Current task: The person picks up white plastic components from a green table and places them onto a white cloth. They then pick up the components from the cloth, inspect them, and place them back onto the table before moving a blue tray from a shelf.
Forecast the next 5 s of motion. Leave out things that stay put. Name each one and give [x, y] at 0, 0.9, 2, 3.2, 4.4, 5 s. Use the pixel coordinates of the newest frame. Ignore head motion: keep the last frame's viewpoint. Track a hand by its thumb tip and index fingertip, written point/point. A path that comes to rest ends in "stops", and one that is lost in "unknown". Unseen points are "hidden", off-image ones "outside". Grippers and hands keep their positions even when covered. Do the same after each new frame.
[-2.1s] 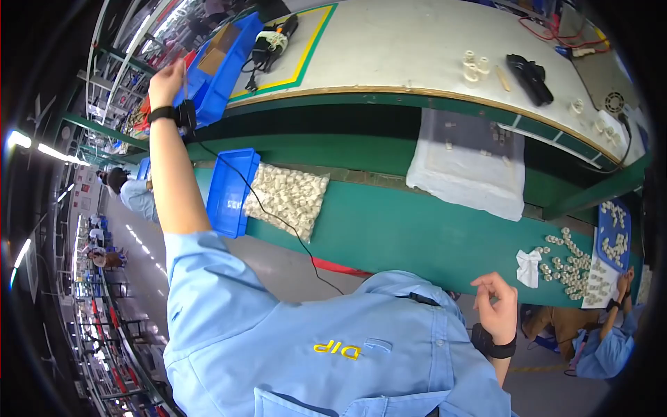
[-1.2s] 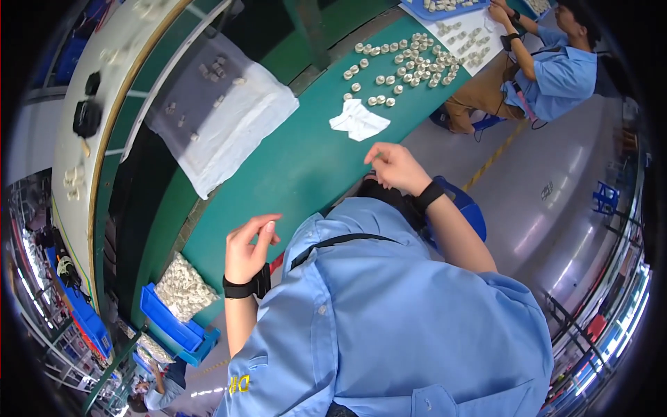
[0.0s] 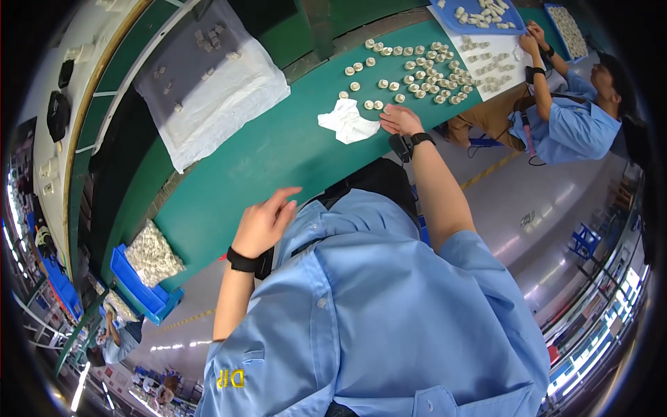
crumpled white tissue: [347, 122] [334, 137] [276, 145] stops
handful of white plastic components: [351, 79] [351, 79] [351, 79] [315, 129] [272, 184] [311, 179]
handful of white plastic components: [377, 105] [377, 105] [377, 105] [380, 105] [314, 135] [278, 170]
left hand: [291, 203]/[295, 190] [334, 161]/[339, 143] [327, 129]/[323, 111] [295, 120]/[309, 113] [255, 163]/[265, 168] [275, 147]/[292, 141]
right hand: [386, 106]/[387, 109] [371, 119]/[373, 120] [378, 113]/[378, 116] [382, 123]/[387, 105] [331, 109]/[316, 124] [295, 178]/[280, 159]

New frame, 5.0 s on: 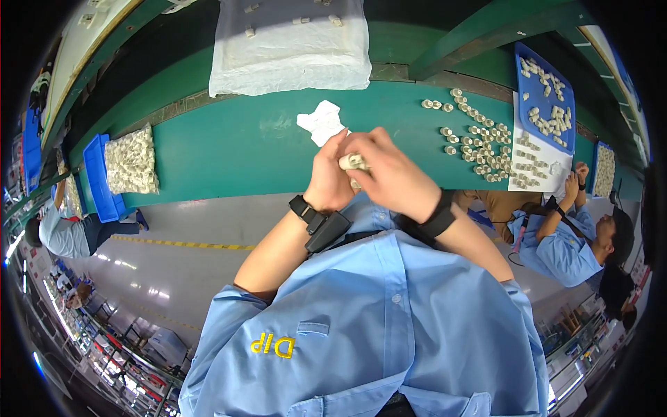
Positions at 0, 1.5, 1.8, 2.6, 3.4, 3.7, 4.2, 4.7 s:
handful of white plastic components: [353, 179] [276, 38] stops
left hand: [345, 132]/[364, 138] [312, 103]/[321, 107] [357, 146]/[358, 150] [388, 157]/[385, 161] [361, 170]/[359, 176] [359, 178]/[353, 182] [368, 180]/[360, 183] [361, 181]/[354, 183]
right hand: [353, 175]/[351, 149] [454, 197]/[456, 183] [456, 189]/[459, 178] [474, 190]/[480, 181] [482, 175]/[507, 161] [484, 165]/[507, 155] [488, 157]/[506, 156] [489, 158]/[502, 158]

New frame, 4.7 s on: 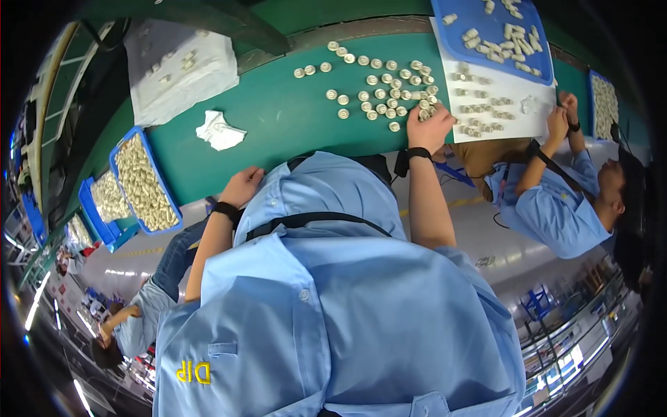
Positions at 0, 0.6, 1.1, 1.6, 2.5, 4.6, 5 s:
handful of white plastic components: [426, 108] [428, 109] [427, 109] [427, 112] [434, 119] [170, 36] [163, 29]
left hand: [261, 172]/[261, 174] [264, 170]/[264, 171] [264, 172]/[264, 172] [263, 174]/[262, 174] [258, 178]/[261, 176] [215, 253]/[219, 249] [206, 210]/[211, 207]
right hand: [419, 108]/[439, 105] [418, 106]/[433, 105] [416, 105]/[430, 105] [418, 107]/[431, 106] [423, 112]/[434, 111] [176, 16]/[180, 23] [265, 145]/[264, 144]

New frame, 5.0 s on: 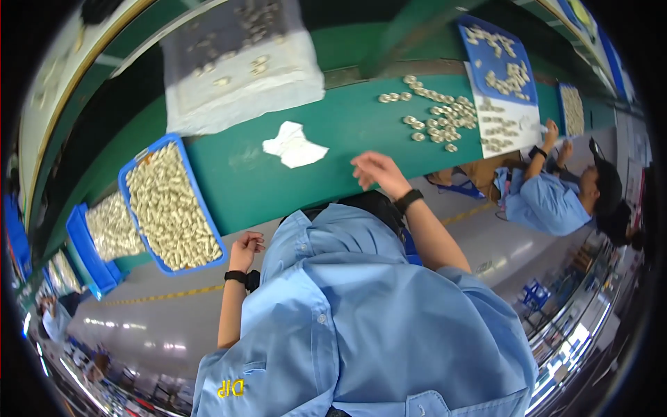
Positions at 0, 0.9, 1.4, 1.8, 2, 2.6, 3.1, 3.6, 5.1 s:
handful of white plastic components: [397, 100] [397, 100] [407, 107] [415, 128] [418, 132] [422, 134] [422, 133] [401, 117] [263, 149]
handful of white plastic components: [442, 136] [442, 136] [435, 139] [426, 142] [427, 146] [430, 147] [431, 145] [426, 135] [381, 170]
left hand: [254, 240]/[261, 236] [388, 151]/[384, 120] [406, 142]/[414, 102] [409, 142]/[423, 125] [409, 143]/[425, 132] [413, 144]/[427, 136] [415, 141]/[424, 131] [398, 128]/[405, 116] [265, 147]/[261, 141]
right hand: [362, 161]/[356, 161] [431, 141]/[446, 126] [428, 145]/[441, 131] [418, 146]/[426, 134] [420, 146]/[426, 136] [425, 147]/[430, 139] [425, 144]/[430, 135] [419, 135]/[426, 131] [373, 158]/[374, 163]

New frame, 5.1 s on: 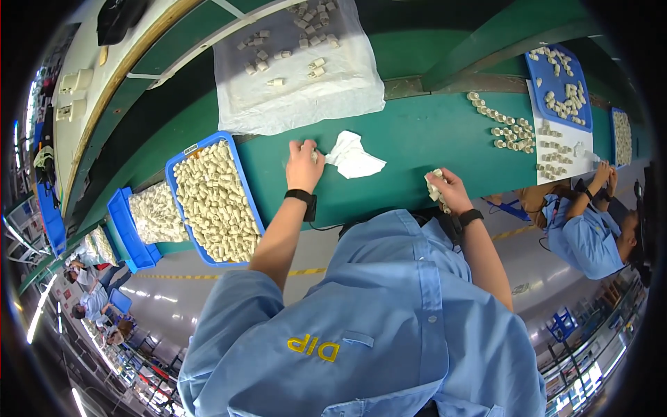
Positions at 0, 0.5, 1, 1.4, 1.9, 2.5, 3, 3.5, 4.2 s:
handful of white plastic components: [316, 156] [299, 158] [330, 149] [297, 137] [281, 99] [284, 74] [284, 74] [284, 74] hidden
handful of white plastic components: [436, 188] [429, 184] [430, 183] [431, 181] [439, 186] [427, 181] [407, 172] [431, 186] [430, 189]
white plastic component: hidden hidden hidden hidden hidden [324, 131] [306, 138] [307, 86] hidden
left hand: [318, 153]/[314, 146] [310, 160]/[305, 153] [335, 156]/[332, 141] [308, 132]/[309, 121] [283, 88]/[281, 84] [236, 143]/[245, 128] [318, 138]/[309, 128] [310, 94]/[305, 81] [238, 69]/[260, 64]
right hand: [429, 175]/[429, 179] [419, 172]/[422, 178] [421, 170]/[424, 174] [422, 169]/[424, 174] [430, 172]/[432, 176] [416, 166]/[419, 171] [393, 160]/[398, 163] [422, 171]/[426, 177] [422, 172]/[423, 177]

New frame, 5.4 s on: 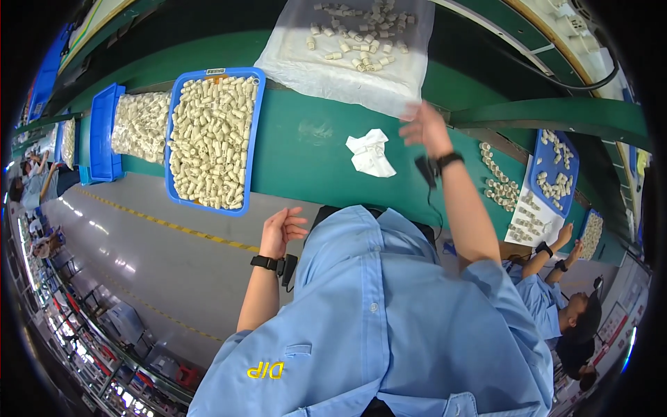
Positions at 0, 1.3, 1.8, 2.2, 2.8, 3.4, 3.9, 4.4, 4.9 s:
handful of white plastic components: [510, 196] [510, 196] [506, 190] [503, 187] [502, 193] [502, 194] [489, 201] [489, 208] [511, 217]
left hand: [283, 209]/[298, 210] [375, 190]/[375, 201] [397, 204]/[392, 210] [401, 204]/[395, 209] [390, 206]/[386, 211] [390, 208]/[386, 208] [391, 216]/[389, 214] [383, 222]/[386, 216] [386, 217]/[385, 214]
right hand: [421, 104]/[407, 107] [497, 204]/[517, 187] [497, 195]/[508, 178] [496, 190]/[501, 182] [498, 194]/[504, 188] [498, 192]/[504, 190] [484, 201]/[489, 198] [485, 203]/[491, 203] [521, 206]/[515, 204]

